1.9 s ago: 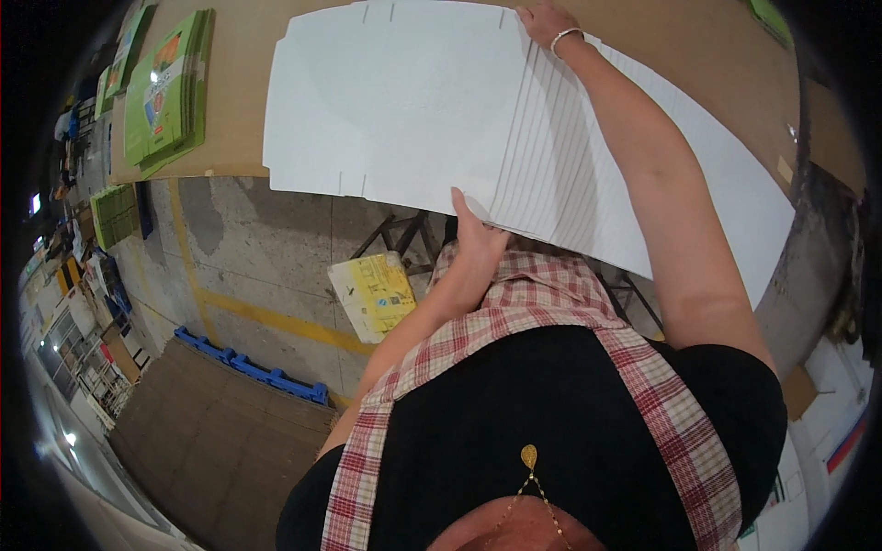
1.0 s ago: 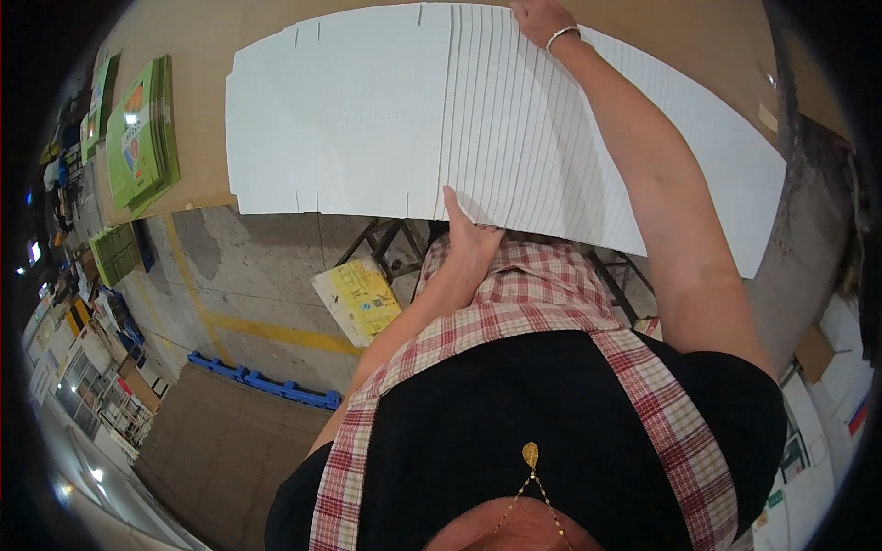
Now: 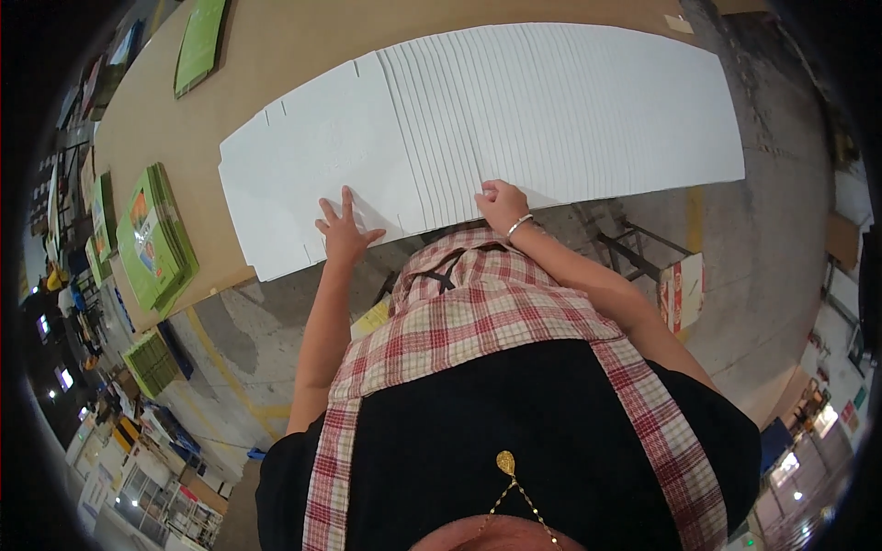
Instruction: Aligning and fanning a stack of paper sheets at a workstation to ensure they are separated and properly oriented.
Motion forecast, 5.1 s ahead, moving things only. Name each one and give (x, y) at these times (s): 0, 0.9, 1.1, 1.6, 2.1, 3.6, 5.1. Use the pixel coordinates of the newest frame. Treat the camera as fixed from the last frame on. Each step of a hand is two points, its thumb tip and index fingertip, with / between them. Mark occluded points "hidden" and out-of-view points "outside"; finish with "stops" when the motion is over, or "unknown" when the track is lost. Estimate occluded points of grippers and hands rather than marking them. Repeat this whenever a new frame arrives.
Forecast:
fanned stack of white die-cut paper sheets: (475, 129) (492, 114) (488, 111) (482, 112) (493, 99) (333, 179) (311, 221)
left hand: (381, 234)/(347, 188) (395, 220)/(358, 172) (394, 216)/(357, 168) (387, 211)/(355, 164) (433, 90)/(415, 54) (304, 266)/(327, 245) (271, 291)/(287, 286)
right hand: (479, 197)/(486, 189) (492, 181)/(500, 183) (490, 178)/(496, 179) (481, 174)/(493, 181) (578, 187)/(559, 174) (559, 187)/(549, 192) (218, 190)/(211, 180)

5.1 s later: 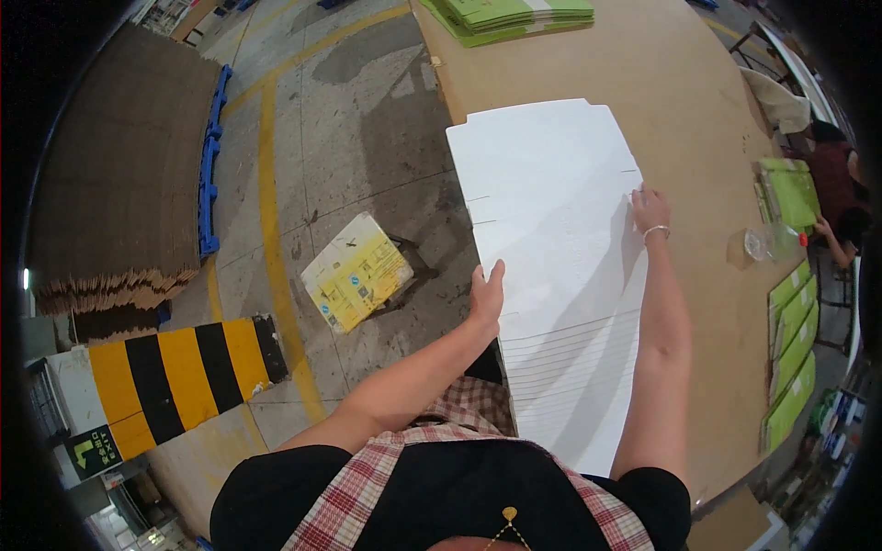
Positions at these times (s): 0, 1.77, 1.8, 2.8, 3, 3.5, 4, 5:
fanned stack of white die-cut paper sheets: (568, 331) (563, 399) (562, 400) (559, 394) (559, 379) (561, 374) (564, 374) (573, 378)
left hand: (499, 264)/(490, 267) (481, 285)/(475, 287) (481, 286)/(475, 288) (480, 301)/(474, 302) (484, 304)/(479, 301) (489, 304)/(504, 306) (498, 324)/(512, 330) (488, 322)/(509, 287)
right hand: (634, 196)/(645, 183) (515, 463)/(512, 461) (515, 463)/(512, 461) (516, 468)/(516, 465) (520, 470)/(519, 462) (533, 481)/(522, 463) (538, 481)/(530, 464) (524, 365)/(524, 359)

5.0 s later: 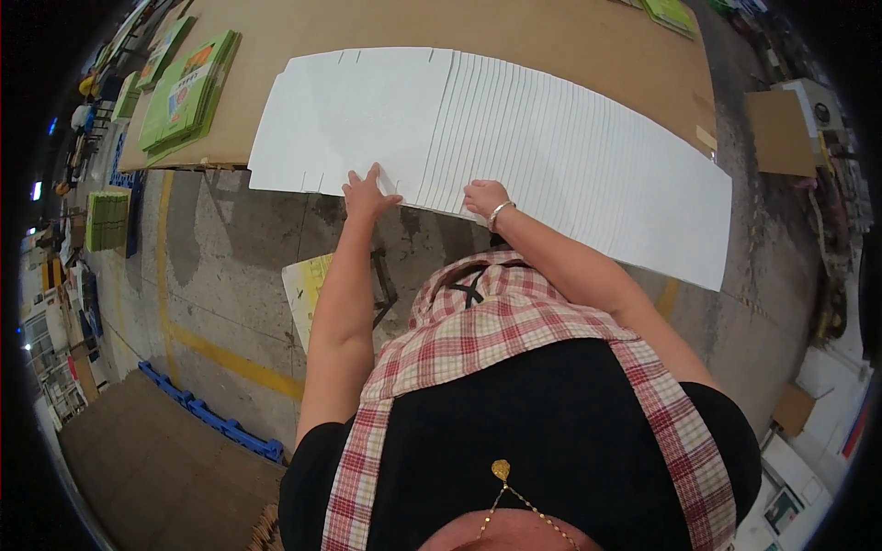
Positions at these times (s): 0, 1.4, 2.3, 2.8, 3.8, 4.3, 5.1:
fanned stack of white die-cut paper sheets: (504, 145) (507, 133) (487, 112) (492, 114) (492, 126) (497, 135) (495, 138)
left hand: (397, 201)/(375, 165) (415, 196)/(397, 154) (403, 202)/(401, 164) (398, 209)/(401, 165) (333, 168)/(329, 120) stops
right hand: (461, 187)/(460, 186) (485, 170)/(495, 171) (490, 181)/(501, 181) (489, 183)/(501, 185) (438, 180)/(450, 182) (451, 179)/(462, 185) (456, 175)/(463, 186)

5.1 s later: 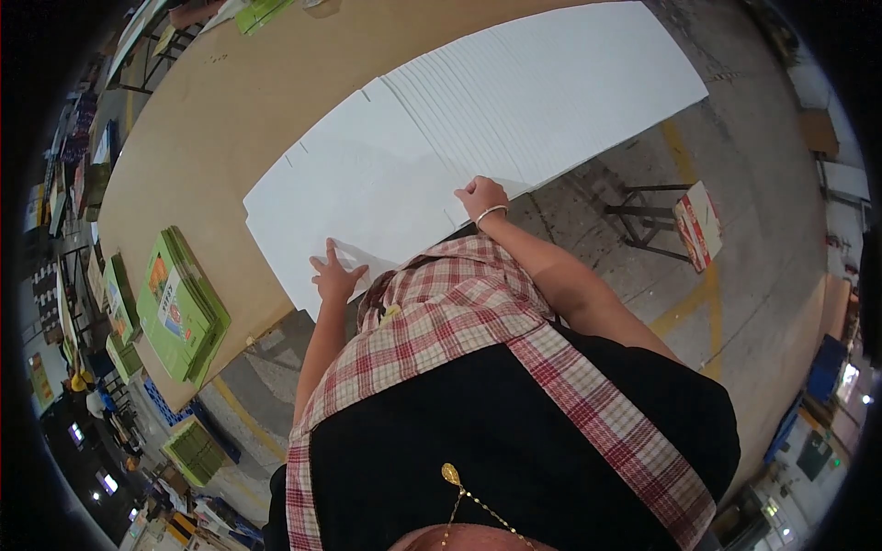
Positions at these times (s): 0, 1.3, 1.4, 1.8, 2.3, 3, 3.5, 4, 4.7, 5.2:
fanned stack of white die-cut paper sheets: (459, 141) (461, 130) (461, 129) (461, 130) (459, 131) (456, 133) (448, 130) (462, 108) (489, 91) (505, 86)
left hand: (365, 271)/(328, 239) (359, 271)/(323, 240) (358, 271)/(322, 240) (358, 270)/(321, 240) (358, 271)/(321, 240) (357, 135)/(337, 114) (334, 77)/(322, 92) (357, 47)/(350, 62) (390, 26)/(389, 42) (434, 11)/(424, 25)
right hand: (458, 193)/(470, 196) (507, 157)/(516, 161) (506, 158)/(515, 162) (509, 158)/(518, 158) (504, 169)/(513, 164) (549, 185)/(527, 179) (477, 222)/(455, 212) (534, 191)/(527, 181) (541, 170)/(544, 170) (587, 158)/(590, 162)

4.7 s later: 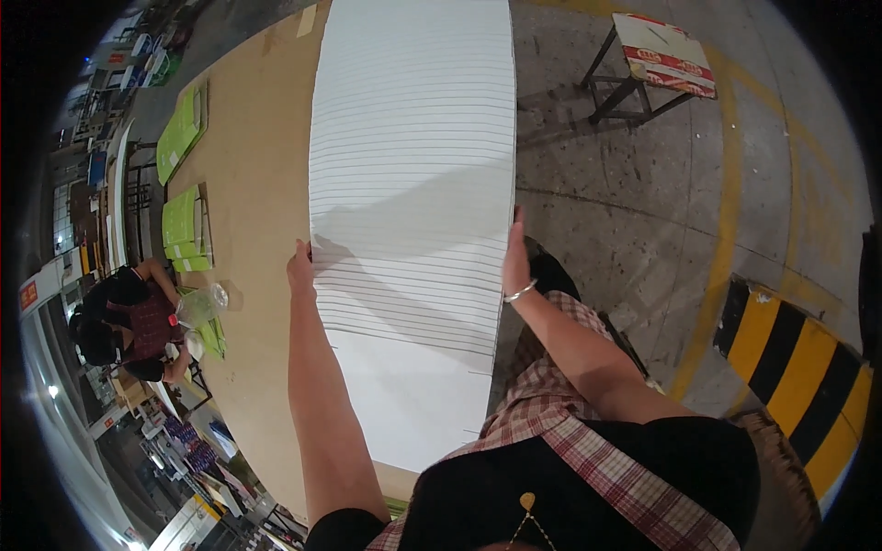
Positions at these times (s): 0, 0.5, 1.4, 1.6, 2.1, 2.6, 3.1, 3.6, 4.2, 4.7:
fanned stack of white die-cut paper sheets: (413, 186) (416, 169) (421, 151) (425, 147) (430, 154) (400, 243) (432, 249) (441, 212) stops
left hand: (297, 240)/(314, 243) (300, 198)/(313, 207) (302, 150)/(311, 165) (305, 129)/(314, 146) (314, 133)/(306, 141) (361, 360)/(328, 361) (467, 397)/(419, 398) (476, 409)/(425, 405) stops
right hand: (519, 222)/(524, 204) (537, 157)/(545, 146) (527, 92)/(524, 90) (531, 72)/(525, 73) (527, 70)/(523, 68) (501, 107)/(501, 81) (492, 119)/(488, 105) (484, 119)/(478, 102) (483, 130)/(502, 112) (485, 127)/(504, 106)

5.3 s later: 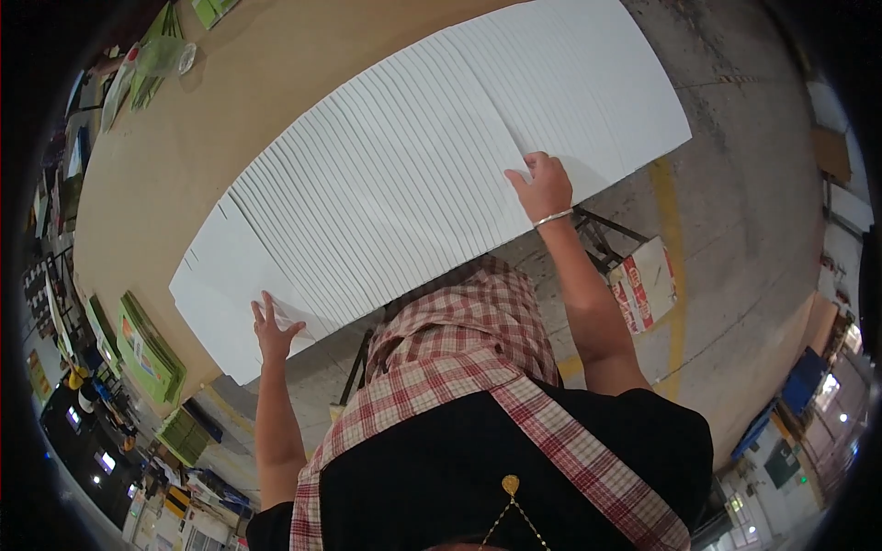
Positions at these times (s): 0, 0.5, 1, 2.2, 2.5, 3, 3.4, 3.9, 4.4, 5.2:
fanned stack of white die-cut paper sheets: (420, 168) (409, 179) (399, 184) (375, 198) (373, 200) (357, 211) (347, 214) (327, 226) (329, 220) (339, 204)
right hand: (513, 172)/(531, 161) (497, 193)/(509, 184) (495, 197)/(512, 187) (441, 214)/(457, 212) (441, 215)/(456, 213) (397, 255)/(404, 247) (368, 267)/(371, 250) (359, 281)/(352, 264) (310, 308)/(311, 292) (320, 289)/(336, 268)

